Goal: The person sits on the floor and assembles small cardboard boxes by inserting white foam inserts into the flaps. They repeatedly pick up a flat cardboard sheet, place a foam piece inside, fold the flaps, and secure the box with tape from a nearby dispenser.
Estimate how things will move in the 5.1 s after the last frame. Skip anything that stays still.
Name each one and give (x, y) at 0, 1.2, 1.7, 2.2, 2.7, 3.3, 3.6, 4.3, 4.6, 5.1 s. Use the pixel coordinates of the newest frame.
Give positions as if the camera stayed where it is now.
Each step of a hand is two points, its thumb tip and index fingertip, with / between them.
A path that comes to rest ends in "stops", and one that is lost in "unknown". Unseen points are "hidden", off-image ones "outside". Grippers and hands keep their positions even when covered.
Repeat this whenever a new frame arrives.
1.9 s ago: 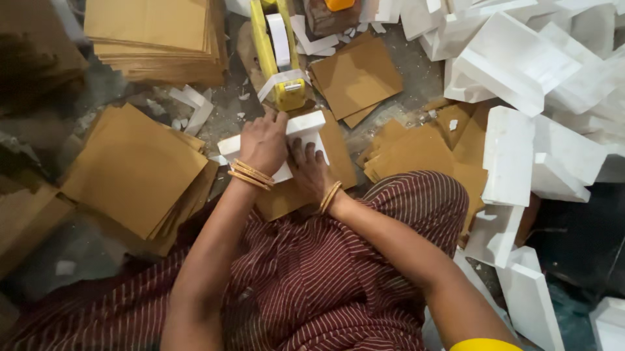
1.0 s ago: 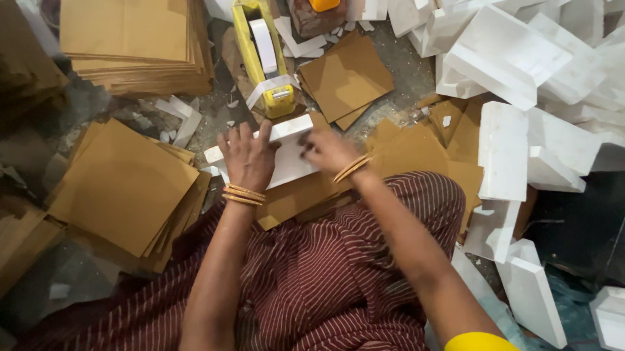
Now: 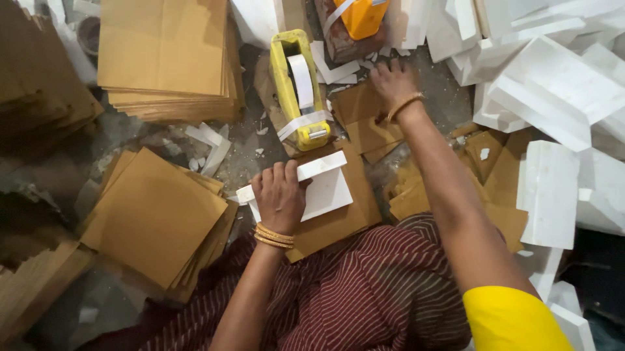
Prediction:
white L-shaped foam piece: (303, 187) (302, 172) (299, 169) (296, 183) (297, 175) (297, 173) (298, 173) (296, 173) stops
small brown cardboard sheet: (371, 102) (310, 217) (299, 224) (310, 223) (303, 216) (302, 213) (303, 213) stops
left hand: (303, 180)/(294, 163) (297, 186)/(292, 163) (296, 187)/(288, 157) (292, 190)/(292, 171) (270, 196)/(261, 172) (278, 198)/(266, 185) (278, 194)/(260, 182) (277, 187)/(270, 169) (293, 187)/(286, 169) (290, 183)/(287, 167)
right hand: (381, 115)/(377, 76) (328, 208)/(311, 200) (304, 191)/(294, 169) (324, 185)/(327, 141) (331, 178)/(337, 140) (318, 179)/(335, 145) (319, 178)/(338, 147) (311, 181)/(331, 150) (310, 181)/(333, 148) (321, 111)/(318, 114)

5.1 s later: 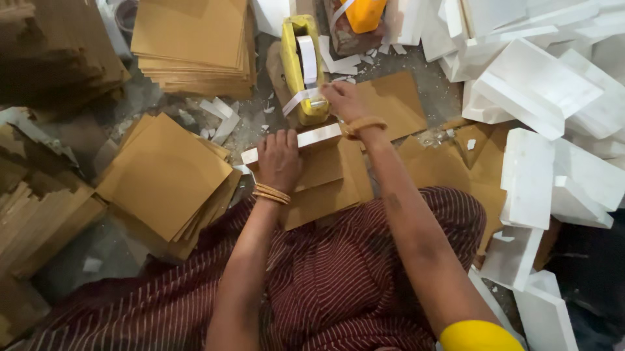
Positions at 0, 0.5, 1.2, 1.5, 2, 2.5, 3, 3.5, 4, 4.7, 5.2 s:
white L-shaped foam piece: (296, 143) (296, 144) (297, 146) (296, 146) (294, 147) (305, 169) (307, 156) (321, 132) (346, 130) (349, 128) (352, 128)
small brown cardboard sheet: (309, 168) (309, 169) (311, 172) (311, 171) (310, 172) (316, 189) (316, 183) (332, 158) (351, 155) (355, 154) (346, 161)
left hand: (293, 150)/(292, 135) (293, 147)/(292, 134) (296, 153)/(294, 135) (292, 153)/(295, 134) (294, 154)/(297, 134) (302, 172)/(308, 152) (303, 159)/(308, 142) (290, 151)/(294, 134) (304, 146)/(305, 131) (319, 145)/(309, 128) (315, 152)/(304, 123)
right hand: (325, 90)/(323, 93) (333, 155)/(330, 153) (339, 149)/(346, 144) (346, 126)/(340, 118) (323, 120)/(321, 123) (339, 145)/(339, 130) (342, 161)/(339, 143) (345, 90)/(341, 85) (323, 156)/(318, 155) (321, 159)/(325, 153) (314, 118)/(318, 121)

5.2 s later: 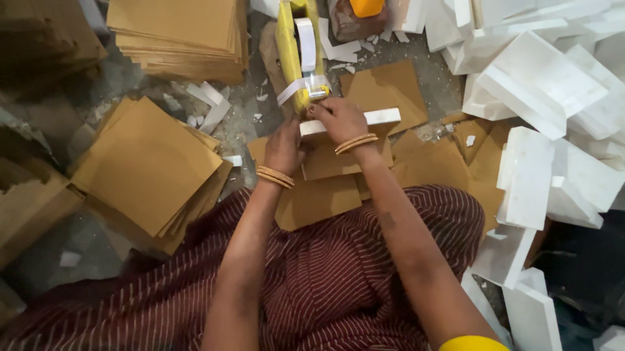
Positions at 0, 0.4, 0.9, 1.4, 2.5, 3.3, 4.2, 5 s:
white L-shaped foam piece: (350, 122) (349, 134) (352, 144) (336, 140) (293, 140) (296, 135) (295, 141) (312, 150)
small brown cardboard sheet: (342, 156) (341, 161) (340, 168) (331, 160) (312, 163) (313, 165) (314, 166) (321, 177)
large brown cardboard sheet: hidden hidden (332, 135) (336, 122) (268, 140) hidden (269, 137) hidden
left hand: (309, 146)/(300, 115) (307, 148)/(302, 132) (297, 152)/(303, 139) (318, 153)/(291, 125) (307, 147)/(301, 131) (305, 149)/(301, 129) (302, 152)/(306, 132) (308, 159)/(313, 140)
right hand: (311, 110)/(314, 113) (313, 125)/(317, 123) (319, 119)/(332, 105) (349, 154)/(353, 128) (313, 79)/(316, 81) (326, 142)/(336, 146) (322, 120)/(318, 122) (347, 158)/(350, 134)

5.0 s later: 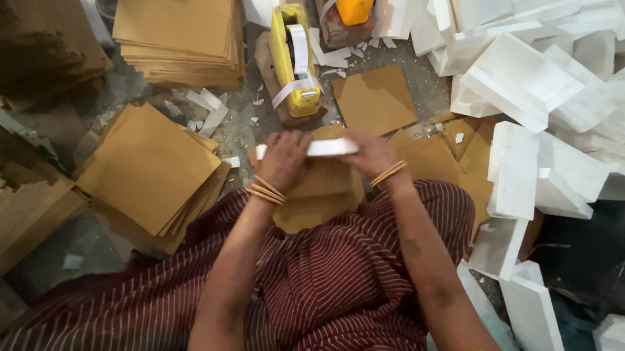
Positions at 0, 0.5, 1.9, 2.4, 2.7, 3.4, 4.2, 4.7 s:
white L-shaped foam piece: (309, 149) (318, 127) (337, 122) (343, 140) (346, 155) (339, 151) (355, 126) (246, 116)
small brown cardboard sheet: (317, 175) (324, 153) (332, 152) (338, 163) (336, 165) (334, 169) (348, 145) hidden
large brown cardboard sheet: hidden hidden hidden (330, 133) (329, 144) (330, 137) (301, 126) (279, 118)
left hand: (304, 158)/(308, 139) (290, 145)/(293, 123) (304, 144)/(298, 114) (298, 150)/(299, 134) (295, 159)/(303, 146) (318, 165)/(307, 129) (305, 173)/(288, 145) (308, 178)/(298, 157)
right hand: (342, 156)/(345, 134) (311, 85)/(316, 93) (309, 109)/(313, 114) (313, 130)/(318, 128) (321, 135)/(330, 124) (353, 159)/(340, 135) (384, 142)/(388, 118) (318, 160)/(325, 139)

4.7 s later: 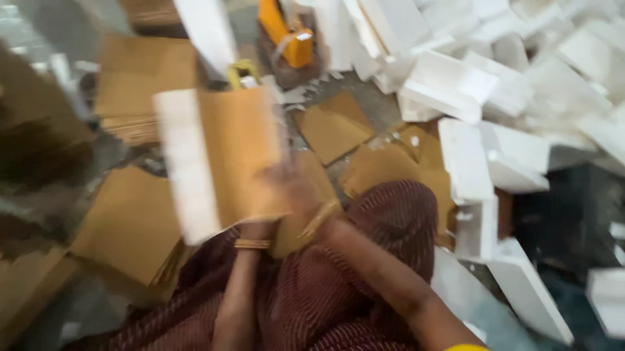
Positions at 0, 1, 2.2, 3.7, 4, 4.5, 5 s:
white L-shaped foam piece: (466, 161) (496, 159) (470, 157) (449, 162) (461, 167) (473, 171) (473, 164)
bunch of small brown cardboard sheets: (425, 148) (425, 148) (436, 175) (434, 185) (437, 185) (441, 187) (444, 186)
right hand: (281, 184)/(285, 166) (488, 179)/(504, 175) (474, 147)/(485, 140) (469, 155)/(482, 149) (474, 154)/(487, 149) (478, 152)/(491, 147) (478, 151)/(491, 145)

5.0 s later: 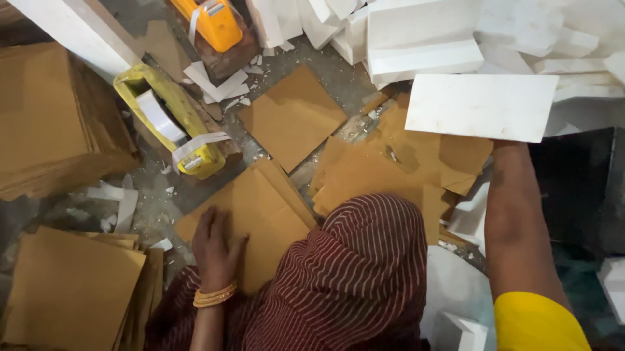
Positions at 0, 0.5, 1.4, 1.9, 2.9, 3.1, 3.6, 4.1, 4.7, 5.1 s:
white L-shaped foam piece: (480, 107) (480, 111) (431, 69) (428, 99) (428, 99) (428, 99) (377, 74) (252, 250) (253, 237) (242, 230)
bunch of small brown cardboard sheets: (444, 151) (444, 152) (583, 72) (276, 127) (283, 116) (291, 121) stops
large brown cardboard sheet: (250, 222) (250, 222) (250, 222) (250, 222) (250, 222) (250, 222) (254, 226) (241, 203) (220, 212) (225, 200)
left hand: (243, 237)/(222, 212) (242, 236)/(223, 210) (247, 235)/(227, 211) (247, 239)/(225, 215) (248, 238)/(226, 212) (247, 240)/(222, 214) (234, 233)/(213, 211) (219, 213)/(208, 197) (234, 234)/(221, 222) (225, 230)/(205, 216)
right hand: (486, 98)/(502, 87) (485, 102)/(501, 92) (565, 95)/(594, 39) (277, 122)/(268, 82) (292, 116)/(287, 67) (354, 120)/(356, 69) (412, 101)/(427, 76) (256, 249)/(227, 242) (252, 229)/(239, 195) (242, 209)/(233, 178)

